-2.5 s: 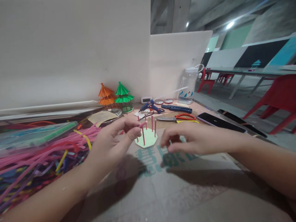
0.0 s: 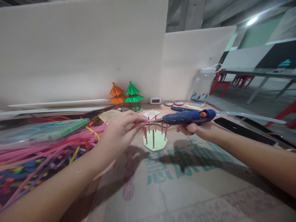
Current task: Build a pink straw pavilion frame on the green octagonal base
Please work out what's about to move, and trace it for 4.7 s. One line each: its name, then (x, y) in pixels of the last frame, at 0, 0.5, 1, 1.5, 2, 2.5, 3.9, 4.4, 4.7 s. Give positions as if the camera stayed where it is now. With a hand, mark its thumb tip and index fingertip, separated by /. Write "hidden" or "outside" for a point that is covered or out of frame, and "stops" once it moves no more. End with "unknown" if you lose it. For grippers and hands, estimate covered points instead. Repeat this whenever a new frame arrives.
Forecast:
blue hot glue gun: hidden hidden (186, 118) (161, 102) (159, 107) stops
short pink straw: (146, 122) (146, 122) (147, 122) (146, 120) (132, 114) (160, 139) stops
left hand: (143, 123)/(147, 123) (143, 123)/(147, 124) (144, 123)/(147, 125) (143, 120)/(141, 123) (141, 117)/(140, 121) (164, 145)/(163, 154) (153, 157)/(154, 155) stops

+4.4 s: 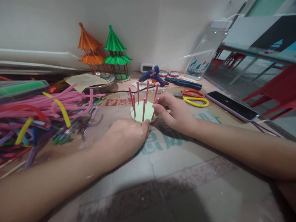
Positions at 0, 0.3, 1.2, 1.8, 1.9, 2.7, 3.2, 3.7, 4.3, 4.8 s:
right hand: (153, 106)/(156, 108) (152, 106)/(156, 111) (151, 107)/(155, 112) (159, 111)/(153, 99) (158, 112)/(150, 101) (153, 110)/(147, 101) (153, 110)/(146, 100) (152, 111)/(146, 100) (151, 111)/(145, 100) (157, 111)/(150, 93)

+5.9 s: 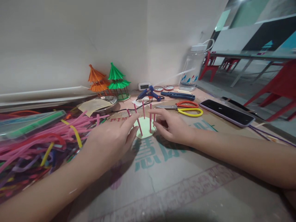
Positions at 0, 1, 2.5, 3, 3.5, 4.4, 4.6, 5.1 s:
short pink straw: (150, 123) (143, 123) (143, 123) (143, 123) (143, 123) (149, 132) (150, 132) (146, 125)
green octagonal base with pink straw posts: (144, 128) (141, 126) (140, 125) (140, 124) (141, 124) (140, 120) (141, 120) (142, 126)
left hand: (133, 127)/(138, 113) (131, 142)/(139, 140) (118, 116)/(118, 102) unknown
right hand: (156, 124)/(147, 113) (157, 124)/(149, 109) (157, 115)/(156, 114) (156, 118)/(153, 113) (156, 119)/(153, 114) (157, 114)/(159, 111) (158, 114)/(159, 112) (161, 111)/(153, 104)

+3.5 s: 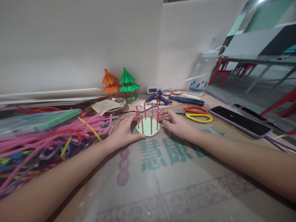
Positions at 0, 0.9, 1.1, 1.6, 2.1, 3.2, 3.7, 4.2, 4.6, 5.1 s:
short pink straw: (152, 125) (156, 135) (157, 135) (153, 127) stops
left hand: (147, 136)/(143, 116) (144, 135)/(139, 108) (145, 136)/(139, 110) (147, 137)/(141, 119) (147, 137)/(142, 120) (147, 137)/(141, 121) (148, 137)/(142, 121) (147, 137)/(142, 120) (148, 137)/(142, 122) (147, 137)/(143, 119)
right hand: (163, 122)/(160, 117) (165, 118)/(167, 115) (165, 118)/(166, 116) (169, 115)/(162, 108) (162, 125)/(150, 116) (156, 127)/(151, 121) (152, 131)/(152, 129) (153, 131)/(154, 133) (153, 131)/(152, 128) (162, 109)/(161, 110)

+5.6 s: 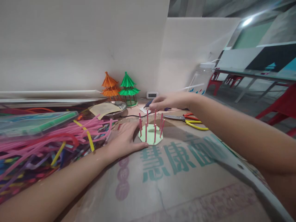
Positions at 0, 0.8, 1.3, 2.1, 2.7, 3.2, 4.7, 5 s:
left hand: (148, 143)/(145, 124) (147, 143)/(145, 127) (148, 143)/(143, 129) (148, 143)/(142, 130) (146, 142)/(143, 124) (147, 143)/(145, 123) (140, 125)/(147, 120) (139, 126)/(147, 123)
right hand: (149, 108)/(150, 113) (152, 116)/(153, 117) (176, 52)/(176, 66) (175, 109)/(179, 114) (158, 131)/(152, 124) (153, 137)/(153, 137) (163, 138)/(153, 122) (163, 137)/(154, 120)

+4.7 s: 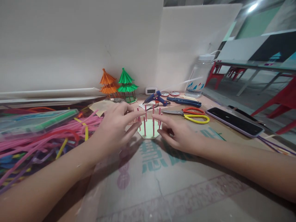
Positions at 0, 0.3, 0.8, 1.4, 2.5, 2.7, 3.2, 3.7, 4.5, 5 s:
short pink straw: (154, 126) (154, 126) (154, 126) (154, 126) (154, 126) (154, 126) (154, 126) (158, 130) stops
left hand: (138, 120)/(145, 115) (137, 120)/(146, 118) (138, 121)/(145, 118) (140, 123)/(142, 107) (146, 141)/(141, 114) (146, 141)/(141, 117) (150, 145)/(145, 121) (152, 146)/(147, 123) (152, 146)/(147, 124) (151, 145)/(147, 126)
right hand: (162, 131)/(151, 117) (161, 131)/(152, 115) (161, 131)/(152, 115) (162, 130)/(155, 113) (163, 124)/(164, 121) (163, 124)/(164, 122) (161, 137)/(160, 135) (155, 135)/(154, 135) (155, 134)/(156, 139) (163, 135)/(152, 121)

